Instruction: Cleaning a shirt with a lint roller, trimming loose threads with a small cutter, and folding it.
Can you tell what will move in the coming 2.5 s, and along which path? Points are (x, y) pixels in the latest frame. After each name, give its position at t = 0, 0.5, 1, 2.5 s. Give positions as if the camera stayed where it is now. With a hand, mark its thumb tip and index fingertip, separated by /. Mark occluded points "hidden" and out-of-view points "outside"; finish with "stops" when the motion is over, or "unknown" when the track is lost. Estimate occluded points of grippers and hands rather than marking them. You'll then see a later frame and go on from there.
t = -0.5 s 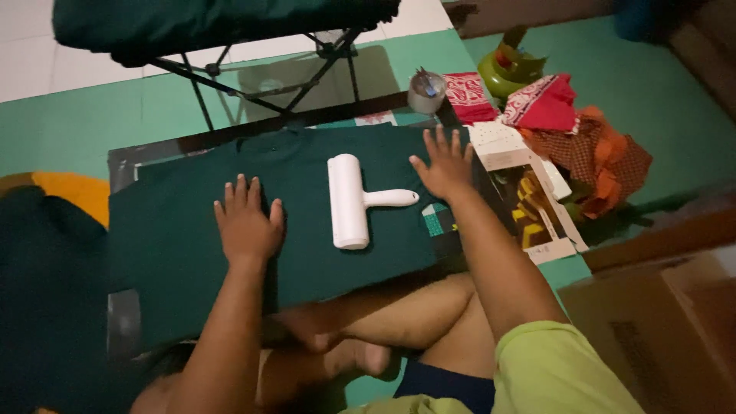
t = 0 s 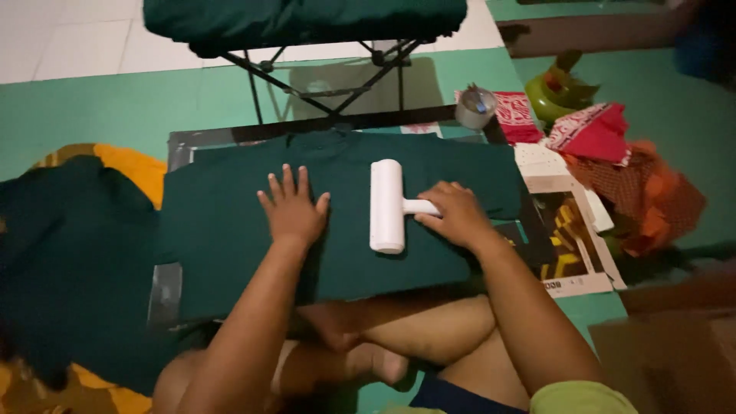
white lint roller: (393, 206) (397, 199) (420, 178) (492, 180)
left hand: (326, 197)/(302, 172) (360, 174)/(360, 154) (364, 176)/(360, 153) (367, 174)/(358, 151)
right hand: (418, 220)/(419, 201) (420, 173)/(416, 178) (446, 156)/(444, 157) (520, 159)/(521, 165)

